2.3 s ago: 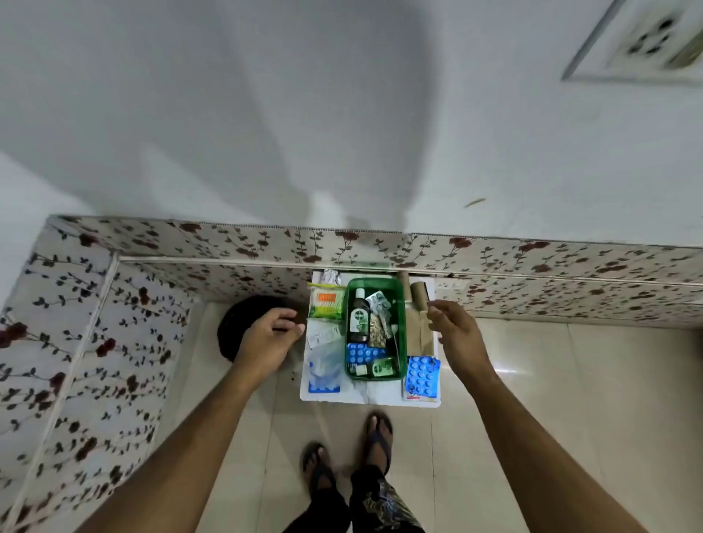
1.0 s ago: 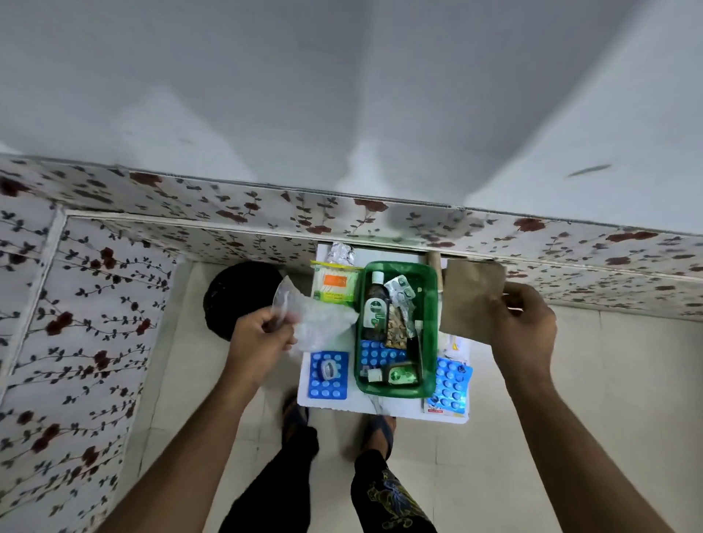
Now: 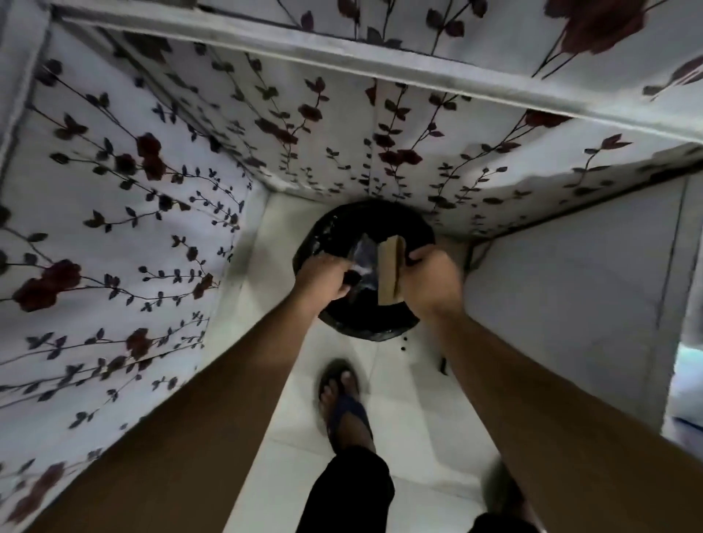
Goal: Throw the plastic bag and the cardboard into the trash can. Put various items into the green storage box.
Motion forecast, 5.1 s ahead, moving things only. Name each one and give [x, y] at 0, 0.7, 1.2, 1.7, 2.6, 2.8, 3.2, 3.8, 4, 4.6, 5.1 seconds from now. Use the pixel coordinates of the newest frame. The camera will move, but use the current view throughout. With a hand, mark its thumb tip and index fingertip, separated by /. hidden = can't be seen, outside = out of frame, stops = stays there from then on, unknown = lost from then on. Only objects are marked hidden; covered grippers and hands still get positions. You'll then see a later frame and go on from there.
left hand: [346, 264]/[347, 265] outside outside outside outside outside outside outside outside outside outside

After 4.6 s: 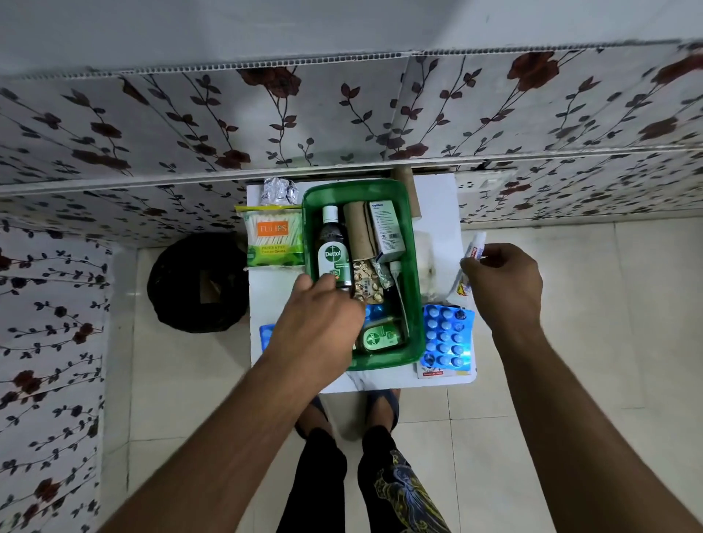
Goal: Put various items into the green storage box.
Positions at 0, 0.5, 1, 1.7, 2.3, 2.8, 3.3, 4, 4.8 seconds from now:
brown bandage roll: [405, 187] [405, 187] [405, 187] [405, 187] [405, 187] [405, 187] [405, 187] [405, 187] [447, 224]
small petroleum jelly jar: [314, 340] [341, 336] [341, 336] [341, 336] [341, 336] [341, 336] hidden hidden hidden
white ointment tube: [470, 264] [420, 270] [368, 277] stops
blue pill blister pack: [267, 335] [267, 335] [267, 335] [280, 351] [386, 321] [369, 310] stops
white gauze roll: [425, 264] [425, 264] [427, 262] [430, 259] [472, 253] [451, 250] [330, 317] stops
Tulips cotton swab packet: [274, 235] [274, 235] [274, 235] [274, 235] [274, 235] [274, 235] [274, 235] [274, 235] [246, 245]
left hand: [330, 334]/[343, 331] [278, 297]/[285, 285] [270, 328]/[274, 307] [266, 345]/[272, 330] [383, 314]/[390, 282] [345, 267]/[349, 250] [257, 290]/[268, 281] [284, 242]/[256, 231] [270, 266]/[224, 218]
right hand: [469, 259]/[472, 251] [394, 310]/[383, 265] [426, 282]/[420, 266] [422, 265]/[432, 255] [470, 254]/[478, 243] [448, 254]/[459, 236] [342, 318]/[343, 279] [410, 188]/[422, 188] [445, 225]/[447, 222]

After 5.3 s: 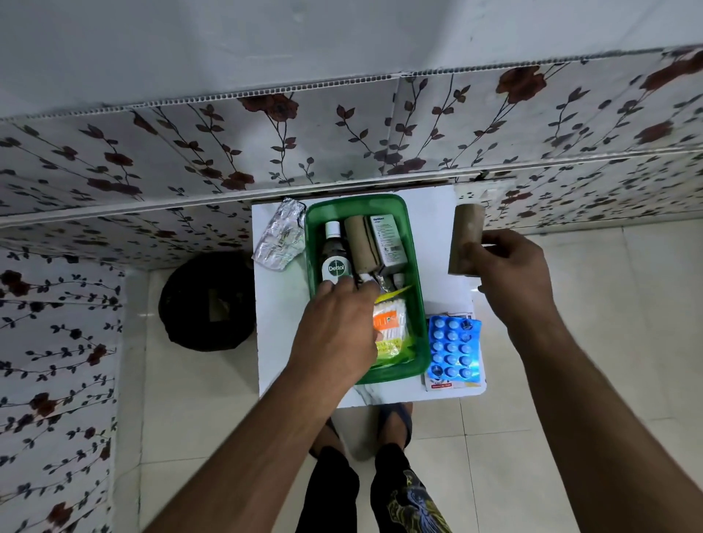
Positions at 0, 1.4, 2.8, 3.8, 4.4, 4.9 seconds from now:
brown bandage roll: [467, 238] [328, 267] stops
silver foil pill strip: [280, 234] [288, 227] [367, 234] [330, 227] stops
blue pill blister pack: [454, 348] [454, 348] [478, 302] [361, 241] [376, 227] [376, 227]
Hansaplast plaster packet: hidden [442, 373] [442, 373] [442, 373] [451, 352] [506, 326]
left hand: [374, 328]/[373, 289] [300, 251]/[270, 231] [353, 266]/[347, 237] [271, 268]/[279, 252] [383, 259]/[397, 250] [463, 263]/[473, 241]
right hand: [467, 245]/[465, 236] [465, 317]/[466, 291] [502, 277]/[495, 268] [373, 265]/[379, 244] [453, 348]/[482, 327] [515, 326]/[530, 320]

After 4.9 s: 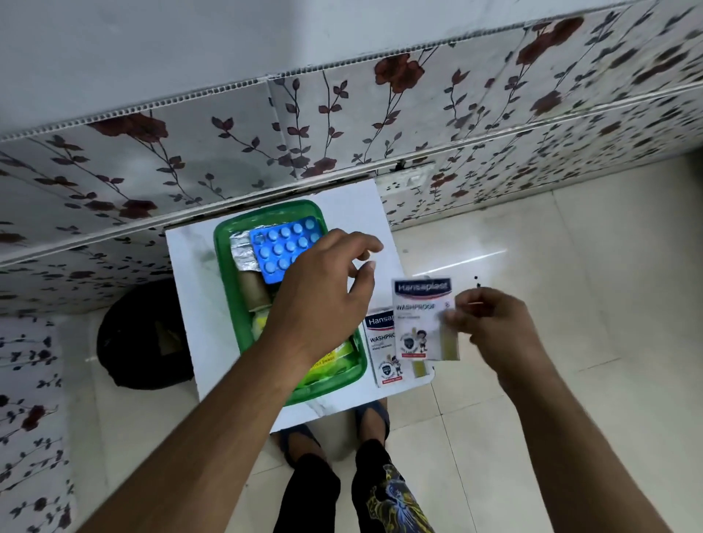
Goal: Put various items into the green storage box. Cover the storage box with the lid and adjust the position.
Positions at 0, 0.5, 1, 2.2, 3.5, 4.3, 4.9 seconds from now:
Hansaplast plaster packet: [425, 319] [240, 273] [283, 268] [195, 285] [195, 285] hidden hidden
Hansaplast plaster packet: [390, 351] [390, 351] [393, 345] [256, 284] [277, 285] hidden hidden
green lid with yellow label: hidden hidden hidden hidden [145, 347] [259, 314] [281, 308]
green storage box: [289, 303] [289, 303] [289, 303] [289, 303] [304, 309] [316, 308] [284, 312]
left hand: [374, 263]/[381, 239] [249, 267]/[237, 221] [302, 294]/[276, 234] [198, 316]/[193, 285] [152, 341]/[123, 377] [215, 294]/[188, 281] [231, 229]/[230, 219]
right hand: [445, 312]/[456, 305] [382, 268]/[383, 262] [391, 356]/[418, 319] [272, 295]/[268, 252] [354, 313]/[356, 322] [323, 308]/[338, 281] [328, 234]/[329, 222]

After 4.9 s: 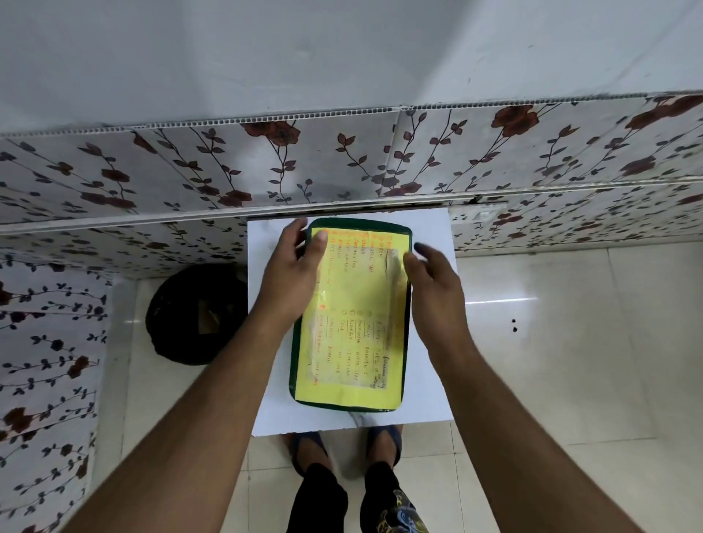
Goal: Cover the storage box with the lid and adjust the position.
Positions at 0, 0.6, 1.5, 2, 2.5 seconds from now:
left hand: [325, 233]/[320, 223] [318, 211]/[335, 222] [322, 298]/[316, 283] [335, 366]/[335, 345] [332, 374]/[327, 354]
right hand: [411, 254]/[409, 243] [410, 221]/[387, 229] [396, 304]/[395, 288] [388, 346]/[392, 310] [391, 361]/[396, 318]

